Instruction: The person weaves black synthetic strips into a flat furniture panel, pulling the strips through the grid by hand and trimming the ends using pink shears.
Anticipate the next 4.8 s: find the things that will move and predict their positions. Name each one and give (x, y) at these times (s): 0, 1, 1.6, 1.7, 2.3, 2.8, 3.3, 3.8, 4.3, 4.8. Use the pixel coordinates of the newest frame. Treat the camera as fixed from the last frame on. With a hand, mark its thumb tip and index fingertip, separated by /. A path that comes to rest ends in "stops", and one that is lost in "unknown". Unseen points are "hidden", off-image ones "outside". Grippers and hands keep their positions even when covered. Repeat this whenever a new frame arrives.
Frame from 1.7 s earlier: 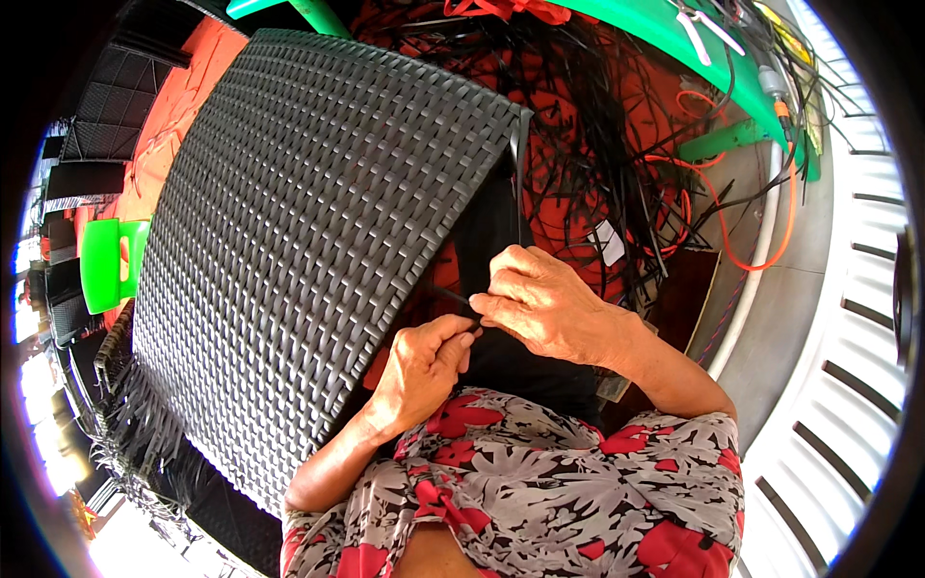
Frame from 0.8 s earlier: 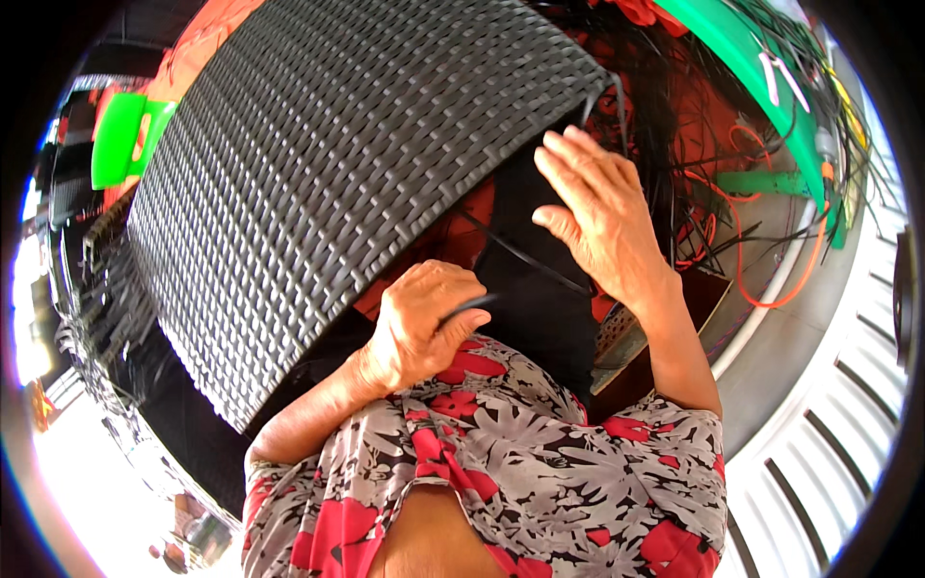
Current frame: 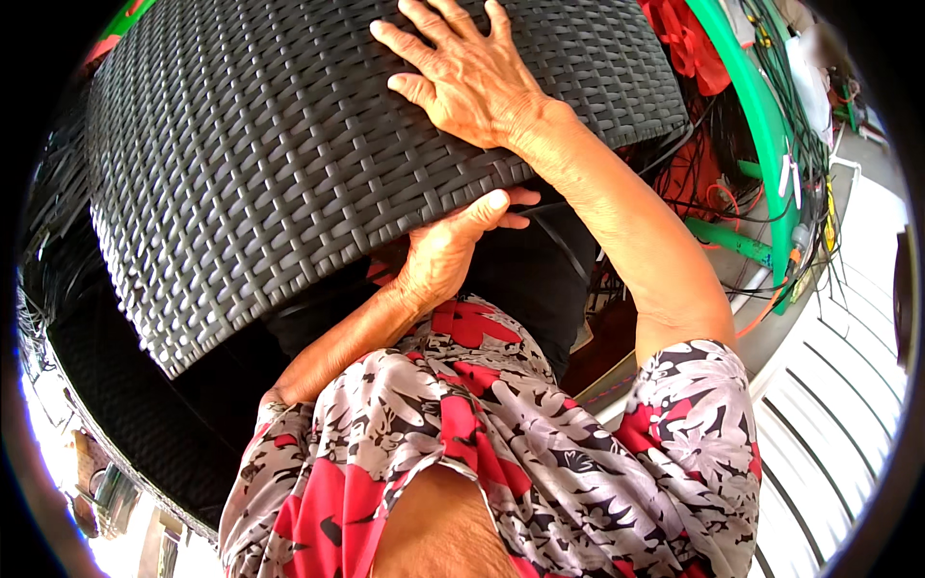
black woven rattan panel: (332, 116) (294, 125) (237, 103) (240, 93) (206, 93) (220, 95) (202, 162) (223, 152) (241, 149) (237, 160)
left hand: (500, 190)/(512, 163) (402, 215)/(417, 169) (292, 233)/(308, 180) (305, 227)/(326, 180) (234, 277)/(214, 238) (242, 271)/(222, 234) (241, 297)/(209, 249) (241, 282)/(217, 276) (226, 290)/(207, 256) (237, 273)/(230, 257)
right hand: (393, 78)/(386, 14) (308, 126)/(313, 69) (260, 215)/(234, 157) (245, 183)/(222, 131) (166, 251)/(150, 168) (139, 231)/(124, 157) (157, 316)/(126, 252) (184, 287)/(156, 215) (175, 224)/(152, 167) (264, 237)/(217, 191)

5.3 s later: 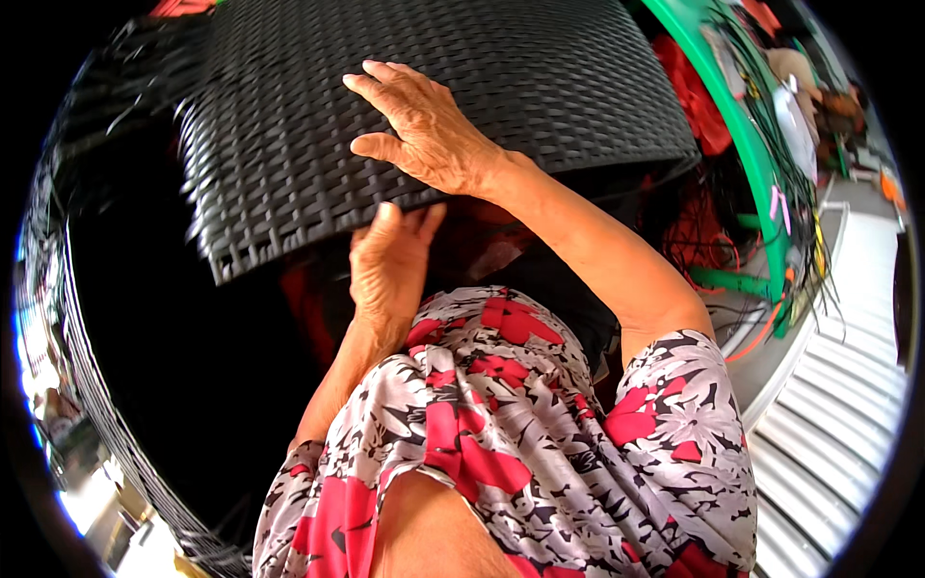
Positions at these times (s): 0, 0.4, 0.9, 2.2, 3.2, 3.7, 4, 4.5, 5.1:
black woven rattan panel: (426, 79) (410, 111) (412, 102) (474, 70) stops
long black synthetic strip: hidden hidden hidden (669, 178) (680, 146) (686, 137) (677, 146) (666, 157) (667, 150)
left hand: (387, 205)/(394, 176) (522, 191)/(514, 156) (531, 181)/(535, 159) (642, 219)/(636, 208) (693, 131)/(688, 149) (688, 120)/(679, 133) (672, 130)/(664, 142) (653, 153)/(640, 156) (657, 142)/(648, 148)
right hand: (359, 156)/(356, 82) (478, 106)/(479, 60) (507, 70)/(501, 33) (694, 178)/(678, 184) (674, 173)/(665, 176) (694, 182)/(677, 188) (693, 188)/(676, 194) (691, 188)/(675, 197) (683, 183)/(665, 188)

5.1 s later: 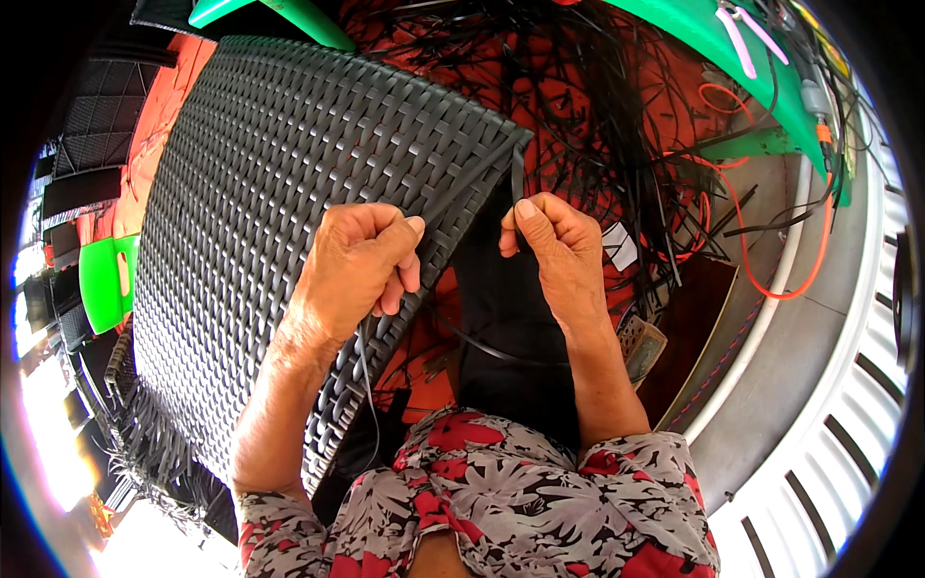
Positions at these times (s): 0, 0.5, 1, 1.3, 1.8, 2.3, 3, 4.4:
long black synthetic strip: (451, 195) (464, 217) (482, 251) (508, 342) (485, 394) (499, 383) (446, 434) (536, 157)
left hand: (418, 220)/(404, 266) (436, 244)/(406, 273) (471, 301)/(465, 299) (481, 387)/(494, 372) (475, 414)/(473, 415) (449, 425)/(450, 427) (435, 448)/(432, 447) (430, 428)/(429, 407)
right hand: (523, 202)/(507, 232) (562, 191)/(538, 230) (520, 253)/(515, 210) (544, 305)/(549, 286) (517, 395)/(514, 373) (581, 373)/(578, 368) (481, 444)/(486, 430) outside

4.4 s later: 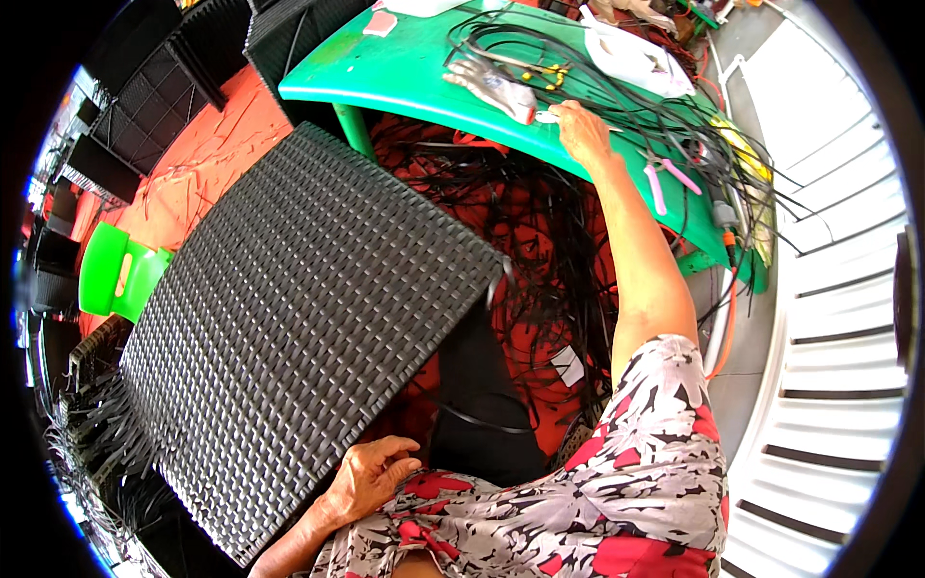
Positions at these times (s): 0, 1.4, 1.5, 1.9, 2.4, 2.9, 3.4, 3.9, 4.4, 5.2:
pink-handled shears: (659, 172) (659, 172) (659, 172) (659, 172) (659, 172) (664, 171) (673, 171) (400, 371) (399, 440) (382, 482)
flat metal weaving needle: (556, 118) (543, 156) (526, 164) (393, 535) (460, 482) (427, 425) hidden hidden hidden hidden
long black synthetic strip: (509, 275) (532, 134) (520, 141) (446, 377) (432, 316) (435, 297) (415, 307) (339, 372) (352, 409) (371, 457)
left hand: (415, 462)/(414, 448) (410, 450)/(408, 433) (407, 440)/(406, 423) (412, 402)/(418, 385) (446, 359)/(462, 330) (446, 311)/(471, 306) (398, 328)/(431, 335) (350, 381)/(374, 368) (333, 456)/(359, 450) (329, 482)/(358, 499)
right hand: (562, 120)/(552, 110) (552, 155)/(566, 151) (541, 168)/(554, 163) (440, 434)/(444, 434) (432, 385)/(439, 363) (626, 177)/(638, 168) (669, 179)/(670, 164) (449, 423)/(430, 371) (385, 485)/(376, 392) (386, 520)/(365, 481)

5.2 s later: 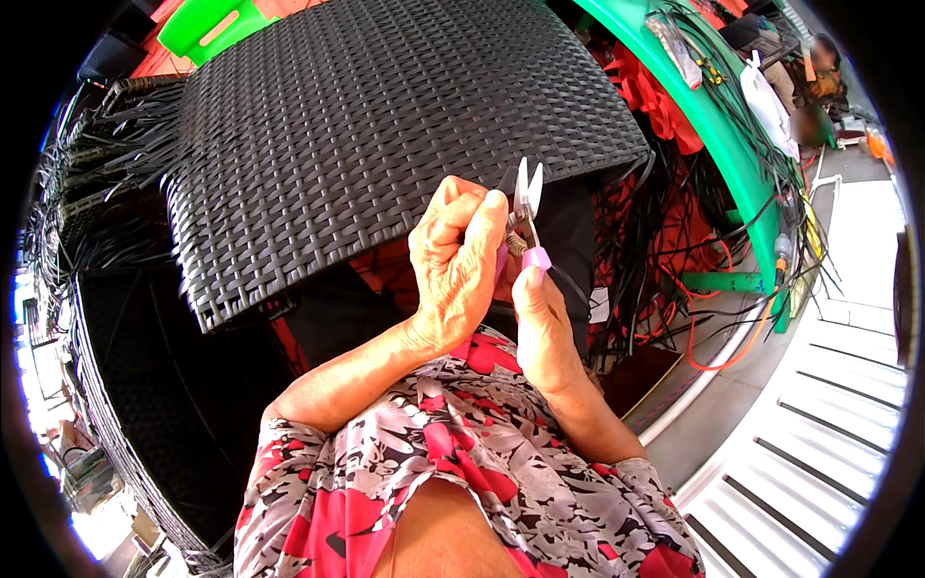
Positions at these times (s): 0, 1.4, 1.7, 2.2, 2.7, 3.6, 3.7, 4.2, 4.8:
pink-handled shears: (526, 236) (480, 254) (551, 235) (650, 219) (673, 249) (505, 150) (518, 165) (629, 242) (717, 250)
flat metal weaving needle: hidden hidden (485, 273) hidden hidden (230, 296) (219, 310) (248, 298) (268, 306)
long black synthetic strip: (509, 217) (461, 196) (493, 171) (540, 171) (648, 222) (253, 193) (237, 220) (294, 220) (595, 210)
left hand: (490, 194)/(498, 237) (458, 210)/(460, 241) (483, 173)/(482, 221) (564, 182)/(549, 209) (607, 225)/(619, 209) (144, 229)/(161, 208) (132, 246)/(145, 232) (162, 238)/(169, 230) (180, 258)/(187, 239)
right hand: (526, 270)/(487, 238) (461, 285)/(469, 259) (554, 253)/(523, 237) (623, 222)/(628, 216) (682, 285)/(647, 236) (499, 204)/(492, 147) (507, 217)/(501, 164) (612, 274)/(616, 243) (685, 267)/(700, 244)

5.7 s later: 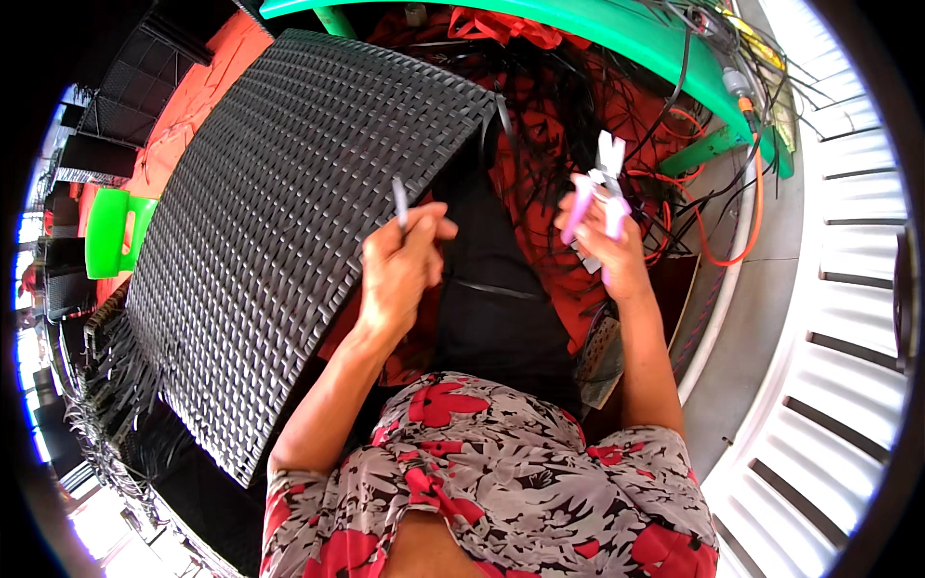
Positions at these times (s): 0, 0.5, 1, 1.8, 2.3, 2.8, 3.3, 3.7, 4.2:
pink-handled shears: (603, 188) (510, 181) (545, 459) (649, 239) (617, 220) (688, 181) (380, 280) (644, 44) (649, 25)
flat metal weaving needle: hidden hidden hidden (287, 459) (291, 450) (298, 450) (312, 411) (327, 371) (355, 309)
long black synthetic strip: (400, 205) (413, 212) (409, 423) (349, 350) (222, 432) (230, 424) (342, 382) (282, 354) (307, 259)
left hand: (428, 218)/(442, 211) (437, 213)/(454, 202) (448, 414)/(479, 433) (221, 410)/(225, 401) (223, 414)/(226, 398) (239, 402)/(244, 391) (286, 383)/(287, 364) (320, 340)/(330, 317) (347, 248)/(373, 246)
right hand: (573, 231)/(572, 192) (513, 244)/(472, 205) (625, 496)/(502, 441) (660, 254)/(623, 208) (624, 226)/(588, 199) (625, 227)/(671, 155) (376, 313)/(384, 261) (629, 54)/(662, 46) (628, 22)/(656, 11)

